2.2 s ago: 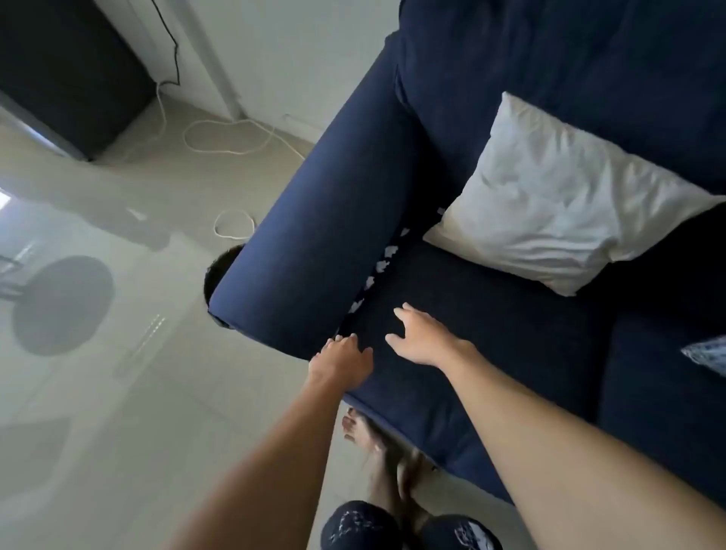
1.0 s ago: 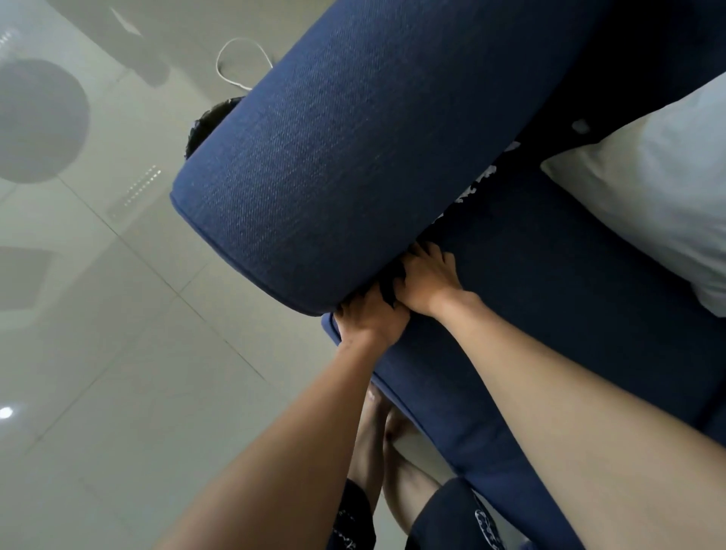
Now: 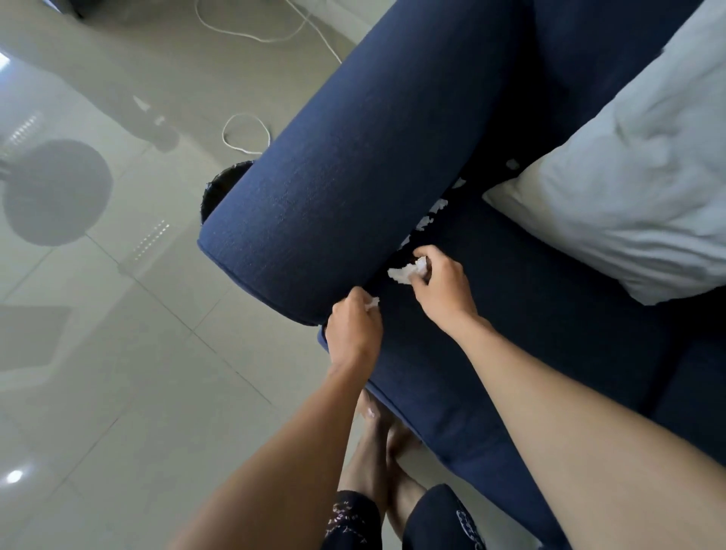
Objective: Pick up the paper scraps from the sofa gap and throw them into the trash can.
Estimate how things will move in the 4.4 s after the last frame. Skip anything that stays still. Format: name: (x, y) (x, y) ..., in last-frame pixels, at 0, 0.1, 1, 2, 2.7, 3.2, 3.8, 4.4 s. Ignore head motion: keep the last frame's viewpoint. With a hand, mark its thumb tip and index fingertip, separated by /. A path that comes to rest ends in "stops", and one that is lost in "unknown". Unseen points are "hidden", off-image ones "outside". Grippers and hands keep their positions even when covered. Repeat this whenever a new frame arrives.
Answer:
white paper scrap: (372, 303) (380, 291) (177, 128) hidden hidden hidden hidden hidden
white paper scrap: (408, 271) (420, 261) (230, 94) hidden hidden hidden hidden hidden
white paper scrap: (405, 242) (405, 242) (405, 242) (405, 242) (405, 242) (405, 242) (421, 230) (443, 214)
white paper scrap: (423, 223) (423, 223) (423, 223) (423, 223) (423, 223) (423, 223) (442, 214) (468, 201)
left hand: (366, 306)/(370, 305) (375, 288)/(376, 294) (162, 115)/(177, 124) (199, 120)/(192, 118) (458, 209)/(433, 189) (438, 264)/(416, 239) (421, 254)/(404, 234) (446, 212)/(438, 211)
right hand: (415, 272)/(415, 254) (430, 263)/(426, 252) (244, 95)/(244, 89) (251, 91)/(260, 79) (498, 195)/(496, 177) (451, 238)/(438, 219) (434, 238)/(414, 225) (471, 182)/(475, 185)

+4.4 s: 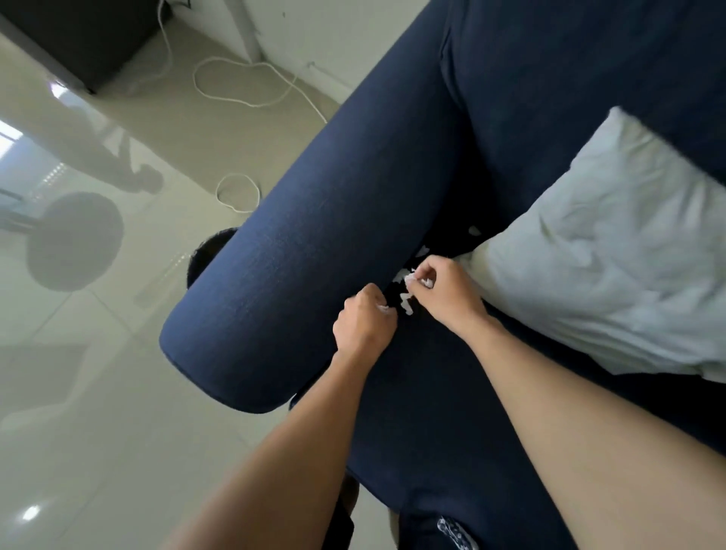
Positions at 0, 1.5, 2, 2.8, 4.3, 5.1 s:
white paper scrap: (385, 308) (146, 244) hidden hidden hidden hidden
white paper scrap: (410, 295) (159, 244) hidden hidden hidden hidden
white paper scrap: (399, 276) hidden hidden hidden (412, 290) (325, 204)
white paper scrap: (423, 251) (423, 251) (423, 251) (423, 251) (436, 255) (383, 187)
left hand: (388, 306)/(382, 303) (120, 237)/(123, 229) (235, 191)/(231, 175) (425, 294)/(412, 265) (415, 292)/(414, 288) (318, 200)/(322, 196)
right hand: (410, 277)/(415, 279) (174, 214)/(174, 203) (269, 168)/(284, 150) (449, 255)/(454, 239) (442, 264)/(439, 266) (390, 183)/(382, 187)

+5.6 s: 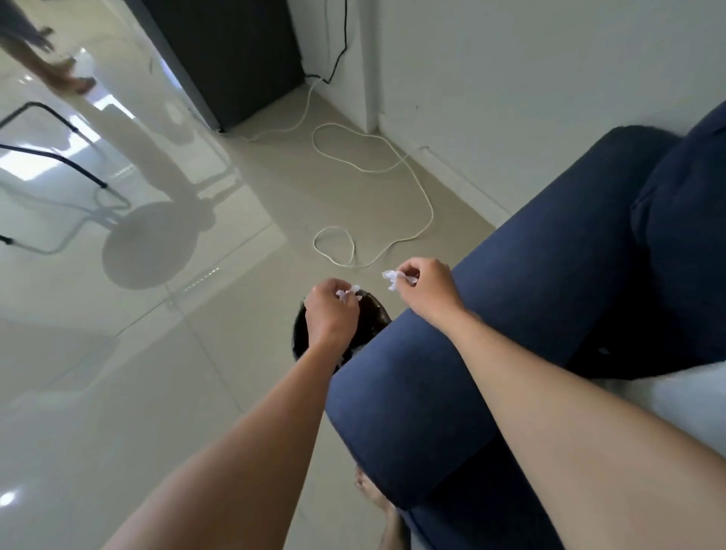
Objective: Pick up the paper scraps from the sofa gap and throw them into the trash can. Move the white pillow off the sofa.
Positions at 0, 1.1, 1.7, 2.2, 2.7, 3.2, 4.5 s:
white pillow: (681, 397) (681, 397) (681, 397) (683, 399) (643, 417) (594, 473) (544, 536)
left hand: (348, 294)/(352, 290) (466, 295)/(452, 280) outside outside outside outside outside
right hand: (401, 276)/(398, 280) (505, 291)/(508, 271) outside outside outside outside outside

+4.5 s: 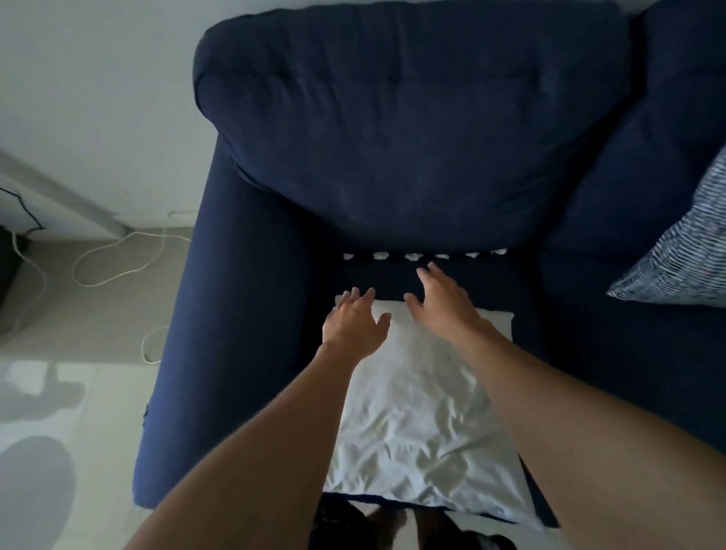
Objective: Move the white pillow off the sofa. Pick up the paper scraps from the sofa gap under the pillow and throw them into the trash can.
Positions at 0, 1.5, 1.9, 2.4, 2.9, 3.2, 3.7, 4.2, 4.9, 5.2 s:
white paper scrap: (348, 256) (348, 256) (342, 254) (343, 235) (305, 245) (201, 277) (52, 387) (89, 441) hidden hidden
white paper scrap: (381, 255) hidden (374, 255) (380, 219) (354, 218) (234, 258) (72, 356) (82, 424) hidden hidden
left hand: (388, 310)/(369, 282) (360, 271)/(355, 259) (353, 267)/(350, 257) (345, 234)/(340, 225) (303, 245)/(301, 233) (195, 272)/(196, 277) (49, 384)/(51, 387) (63, 418)/(70, 418) (217, 282)/(212, 270) (308, 265)/(300, 248)
right hand: (408, 292)/(421, 267) (369, 272)/(373, 256) (375, 262)/(373, 257) (382, 217)/(384, 219) (357, 216)/(355, 211) (230, 255)/(233, 247) (71, 351)/(76, 351) (88, 374)/(94, 366) (228, 265)/(244, 247) (327, 246)/(337, 235)

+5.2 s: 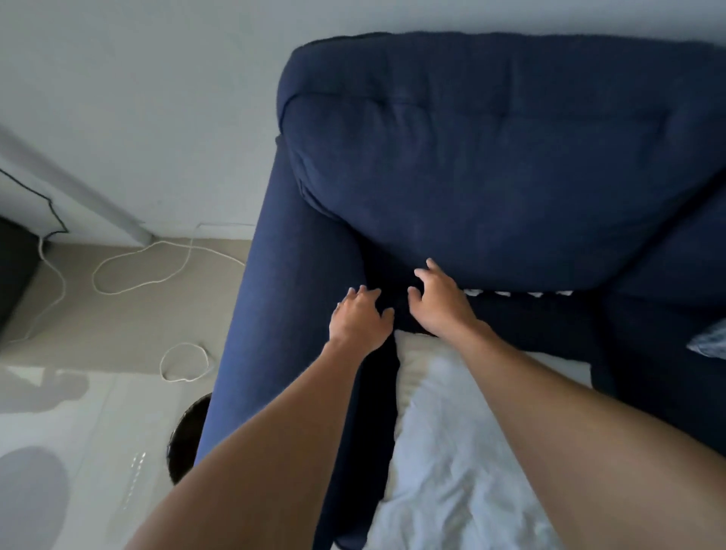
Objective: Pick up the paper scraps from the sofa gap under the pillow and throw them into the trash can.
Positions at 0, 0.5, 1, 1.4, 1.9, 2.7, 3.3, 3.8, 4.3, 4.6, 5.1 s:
white paper scrap: (473, 293) (473, 293) (473, 293) (475, 294) (478, 296) (375, 288) (131, 399) (115, 472) hidden hidden hidden
white paper scrap: (504, 294) (504, 294) (504, 294) (504, 297) (504, 302) (427, 278) (172, 371) (121, 439) hidden hidden hidden
left hand: (390, 307)/(376, 285) (483, 311)/(470, 292) (487, 308)/(483, 287) (480, 301)/(475, 294) (480, 299)/(478, 295) (379, 291)/(375, 281) (129, 402)/(130, 389) (92, 469)/(91, 459) (188, 375)/(179, 361) (332, 325)/(319, 310) (519, 305)/(496, 289)
right hand: (411, 287)/(417, 273) (511, 312)/(514, 306) (507, 311)/(501, 293) (496, 309)/(494, 292) (508, 300)/(506, 302) (432, 279)/(421, 275) (164, 373)/(165, 375) (122, 428)/(120, 420) (212, 356)/(215, 334) (359, 313)/(361, 290) (547, 303)/(546, 285)

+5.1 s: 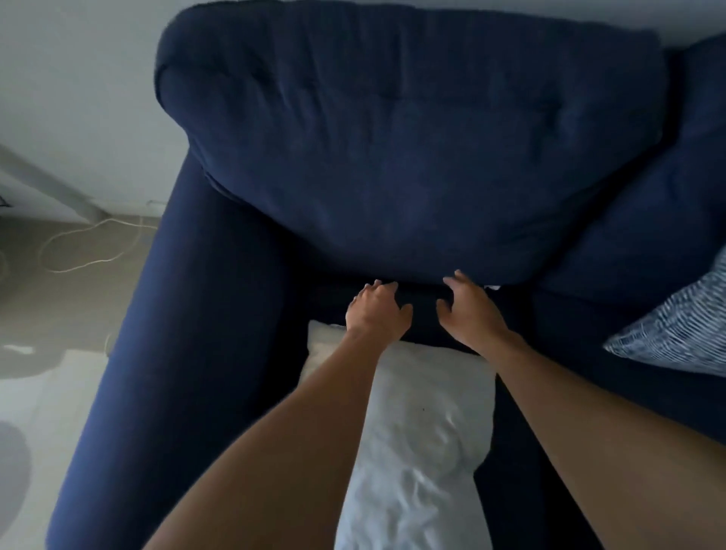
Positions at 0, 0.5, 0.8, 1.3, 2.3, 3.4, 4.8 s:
white paper scrap: (465, 287) (465, 287) (465, 287) (454, 280) (420, 259) (2, 395) hidden
white paper scrap: (492, 287) (492, 287) (492, 287) (485, 278) (464, 250) (39, 357) hidden
left hand: (408, 302)/(394, 284) (462, 306)/(452, 285) (477, 305)/(475, 280) (473, 303)/(470, 281) (423, 257)/(416, 258) outside (188, 321)/(188, 299)
right hand: (439, 300)/(446, 282) (488, 306)/(492, 287) (502, 312)/(493, 281) (493, 311)/(484, 287) (463, 246)/(466, 246) (27, 357)/(39, 354) (219, 303)/(239, 278)

